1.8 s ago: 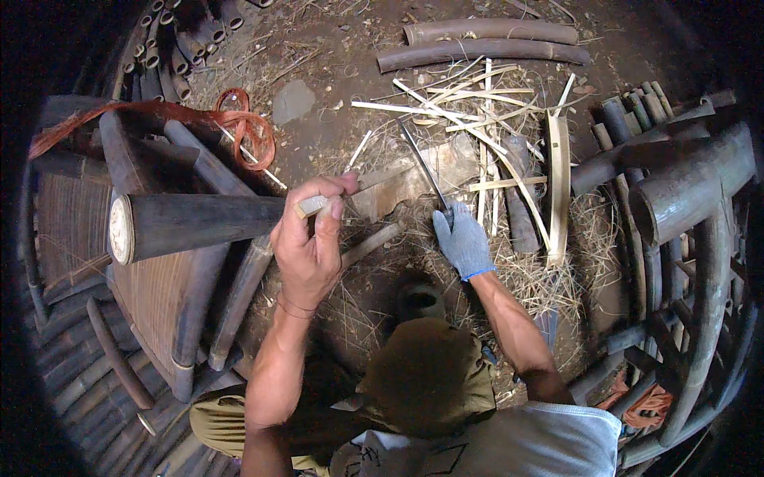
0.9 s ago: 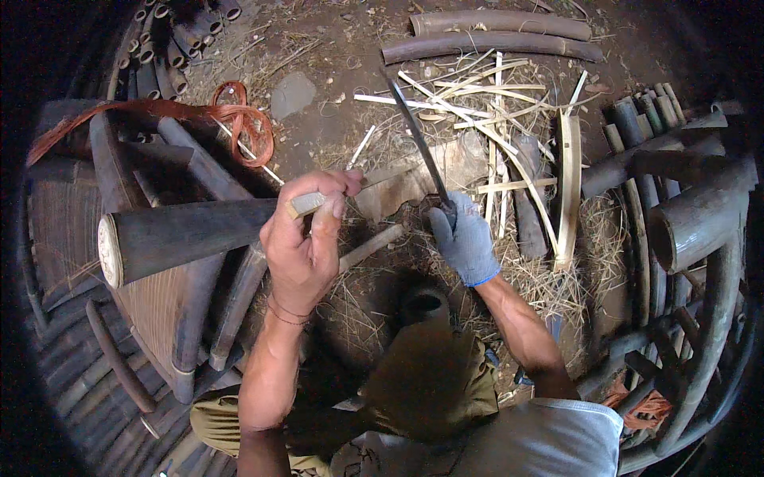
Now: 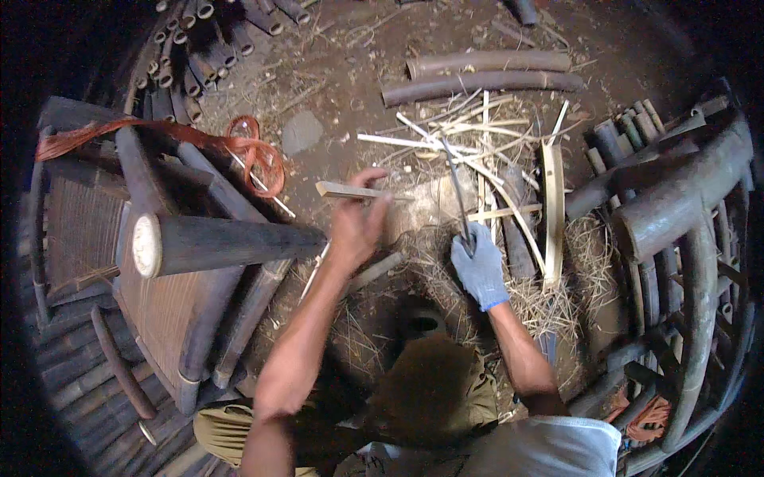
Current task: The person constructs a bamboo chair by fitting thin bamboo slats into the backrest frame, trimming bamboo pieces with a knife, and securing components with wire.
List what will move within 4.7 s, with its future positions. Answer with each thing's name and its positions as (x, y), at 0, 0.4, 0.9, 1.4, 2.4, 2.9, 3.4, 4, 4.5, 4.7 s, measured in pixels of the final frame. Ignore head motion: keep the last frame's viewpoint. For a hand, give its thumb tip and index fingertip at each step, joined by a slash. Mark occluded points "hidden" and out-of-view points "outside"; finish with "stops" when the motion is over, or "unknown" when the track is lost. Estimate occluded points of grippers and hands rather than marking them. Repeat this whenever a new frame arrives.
large machete knife: (460, 200) (505, 167) (162, 57) (219, 447) (247, 432) (304, 158) (249, 435) (249, 281) (247, 380) (218, 246)
thin bamboo slat: (368, 193) (345, 134) (248, 397) (153, 409) (184, 420) (316, 393) (210, 414) (237, 405) (250, 386) (301, 404)
left hand: (380, 198)/(377, 179) (383, 218)/(379, 210) (286, 455)/(305, 423) (240, 466)/(217, 438) (258, 476)/(239, 431) (332, 476)/(325, 450) (254, 451)/(269, 451) (289, 472)/(295, 439) (297, 453)/(289, 413) (324, 469)/(323, 439)
right hand: (452, 240)/(463, 233) (479, 223)/(482, 195) (166, 221)/(208, 218) (262, 467)/(285, 439) (297, 460)/(324, 435) (320, 243)/(393, 214) (292, 461)/(315, 431) (326, 354)/(372, 315) (286, 407)/(323, 375) (283, 318)/(332, 280)

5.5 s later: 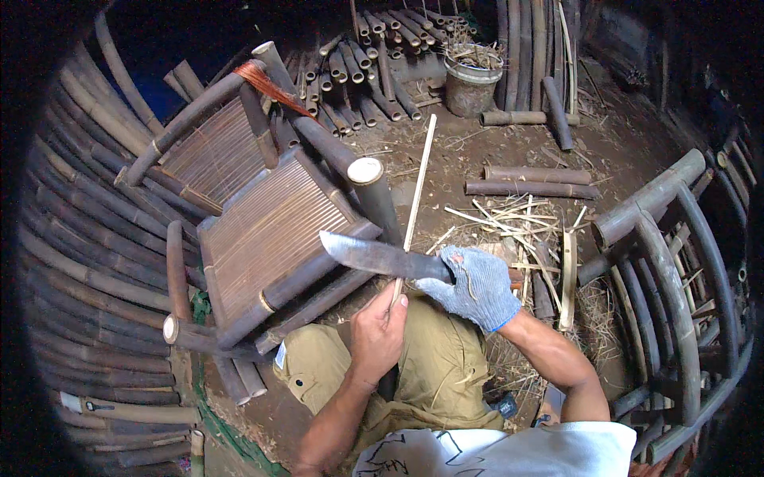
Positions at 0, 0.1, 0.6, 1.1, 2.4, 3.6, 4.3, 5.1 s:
large machete knife: (400, 262) (417, 233) (442, 198) (473, 148) (407, 256) (411, 253) (493, 198) (447, 213)
thin bamboo slat: (408, 238) (414, 260) (334, 296) (417, 278) (404, 231) (405, 247) (410, 282) (430, 287)
left hand: (401, 299)/(401, 287) (403, 320)/(402, 300) (387, 274)/(386, 261) (396, 329)/(408, 316) (395, 285)/(411, 285) (392, 291)/(406, 269) (393, 334)/(406, 316) (415, 339)/(417, 314)
right hand: (421, 282)/(448, 270) (437, 257)/(461, 251) (442, 239)/(448, 259) (461, 190)/(471, 206) (437, 279)/(457, 269) (440, 273)/(463, 263) (495, 214)/(504, 218) (462, 247)/(483, 242)

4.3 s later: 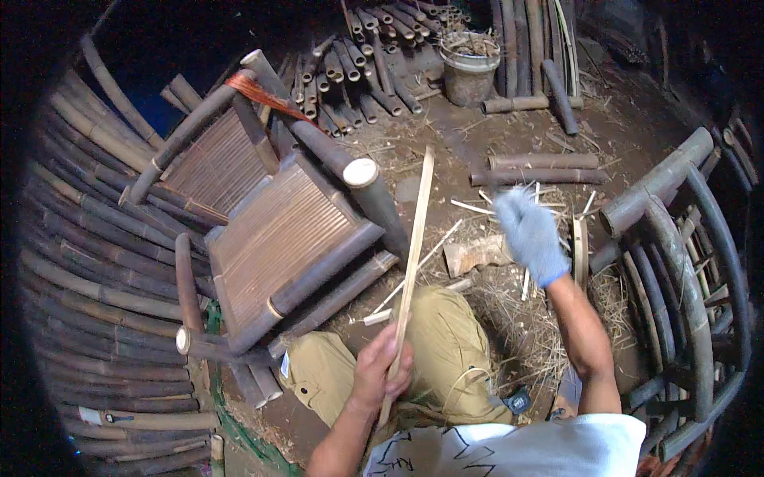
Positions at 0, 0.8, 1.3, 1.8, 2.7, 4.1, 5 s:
large machete knife: (489, 191) (442, 210) (484, 185) (515, 179) (428, 205) (489, 225) (498, 277)
thin bamboo slat: (408, 284) (429, 288) (342, 254) (436, 337) (409, 296) (221, 248) (182, 164)
left hand: (393, 338)/(406, 318) (415, 343)/(418, 317) (381, 312)/(386, 301) (430, 327)/(440, 301) (394, 370)/(390, 345) (225, 283)/(221, 277) (189, 158)/(183, 167)
right hand: (492, 208)/(503, 210) (460, 245)/(482, 237) (491, 220)/(488, 240) (480, 215)/(477, 230) (447, 240)/(471, 235) (503, 231)/(512, 240) (495, 302)/(502, 297)

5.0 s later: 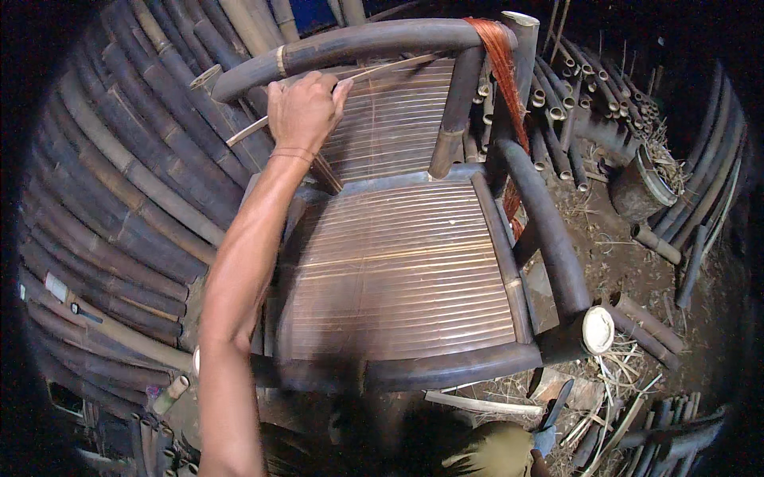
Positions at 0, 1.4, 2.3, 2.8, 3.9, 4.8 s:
large machete knife: (555, 409) hidden (553, 385) hidden hidden hidden
thin bamboo slat: (334, 83) (332, 73) (347, 69) (352, 75) (360, 66) (357, 54)
left hand: (352, 83)/(331, 89) (356, 76)/(349, 67) (318, 75)/(262, 97) (323, 79)/(274, 98) (369, 83)/(320, 25) (344, 73)/(343, 33)
right hand: (539, 431)/(547, 431) (601, 304)/(602, 293) (598, 311)/(598, 303) (599, 312)/(595, 303) (639, 284)/(651, 258) (446, 176)/(455, 157)

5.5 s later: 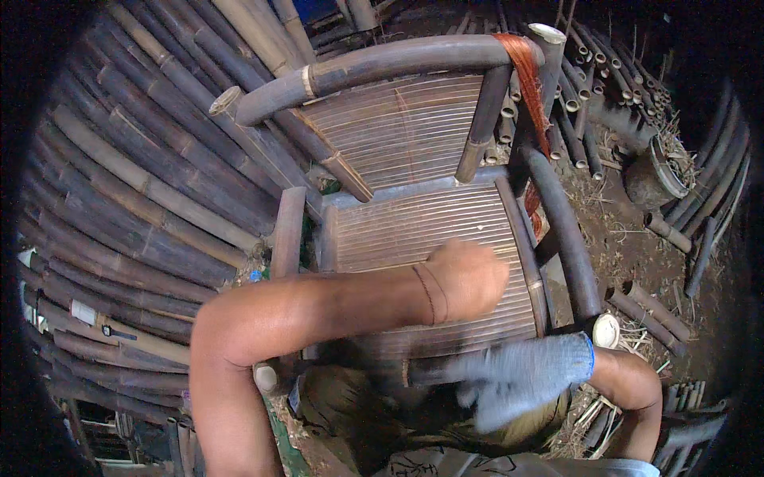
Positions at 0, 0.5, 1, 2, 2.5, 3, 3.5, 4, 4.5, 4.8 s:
thin copper wire strand: (408, 125) (472, 136) (468, 174) (431, 220) (461, 215) (455, 211) (470, 225) (419, 109) (420, 99) (404, 102)
left hand: (484, 291)/(475, 289) (501, 284)/(497, 223) (365, 203)/(377, 225) (389, 232)/(397, 236) (413, 231)/(417, 168) (391, 172)/(389, 166) (440, 229)/(441, 197) (378, 62)/(374, 67) (438, 12)/(427, 54) (441, 19)/(431, 49)
right hand: (477, 401)/(472, 377) (508, 128)/(511, 137) (557, 176)/(567, 185) (474, 221)/(479, 228) (487, 214)/(493, 229) (488, 219)/(494, 241) (489, 228)/(495, 249) (459, 147)/(459, 173) (440, 93)/(428, 110) (429, 93)/(416, 110)

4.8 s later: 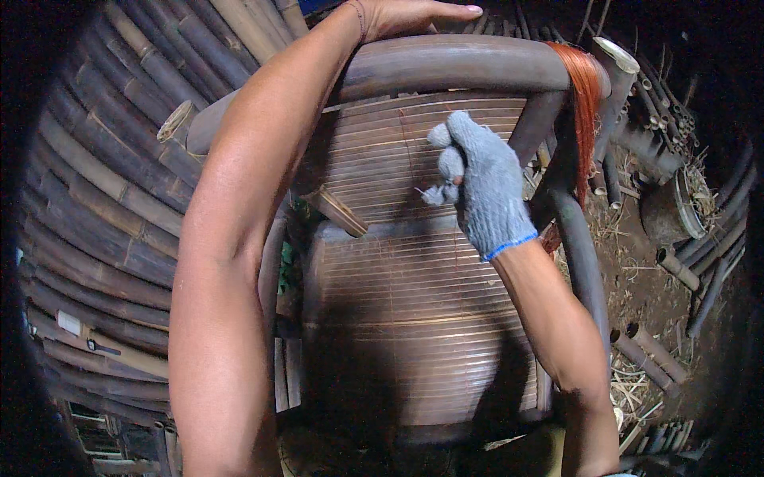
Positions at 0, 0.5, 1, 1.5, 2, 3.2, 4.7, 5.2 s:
thin copper wire strand: (418, 119) (434, 126) (432, 125) (403, 109) (407, 137) (493, 355) (458, 122) (411, 119)
left hand: (481, 8)/(460, 48) (449, 25)/(422, 52) (454, 17)/(432, 51) (452, 21)/(433, 51) (438, 18)/(404, 32) outside (433, 34)/(406, 53) (378, 103)/(387, 36)
right hand: (457, 115)/(436, 138) (430, 164)/(443, 195) (423, 169)/(422, 177) (376, 106)/(394, 111) (387, 196)/(392, 195) (611, 269)/(601, 252) (571, 158)/(554, 161) (512, 214)/(514, 219)

